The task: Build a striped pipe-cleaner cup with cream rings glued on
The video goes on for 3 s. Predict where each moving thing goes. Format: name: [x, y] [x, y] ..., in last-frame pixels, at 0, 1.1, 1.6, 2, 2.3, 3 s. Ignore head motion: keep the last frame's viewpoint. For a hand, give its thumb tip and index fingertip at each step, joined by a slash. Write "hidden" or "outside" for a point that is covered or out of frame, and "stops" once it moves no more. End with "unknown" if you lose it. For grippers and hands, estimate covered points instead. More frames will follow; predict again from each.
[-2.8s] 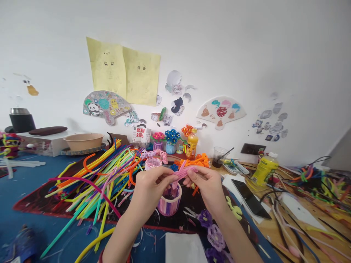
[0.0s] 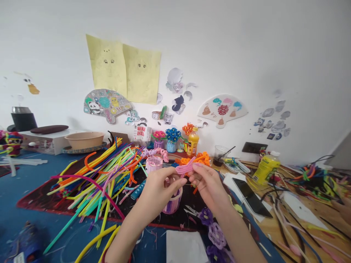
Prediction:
left hand: [185, 179]/[181, 190] [182, 175]/[182, 182] [182, 178]/[180, 188] [179, 174]/[180, 171] [180, 176]/[179, 170] [177, 179]/[181, 175]
right hand: [192, 165]/[191, 170] [183, 173]/[180, 170] [184, 174]/[181, 176] [181, 177]/[181, 183] [183, 174]/[182, 180] [182, 178]/[182, 184]

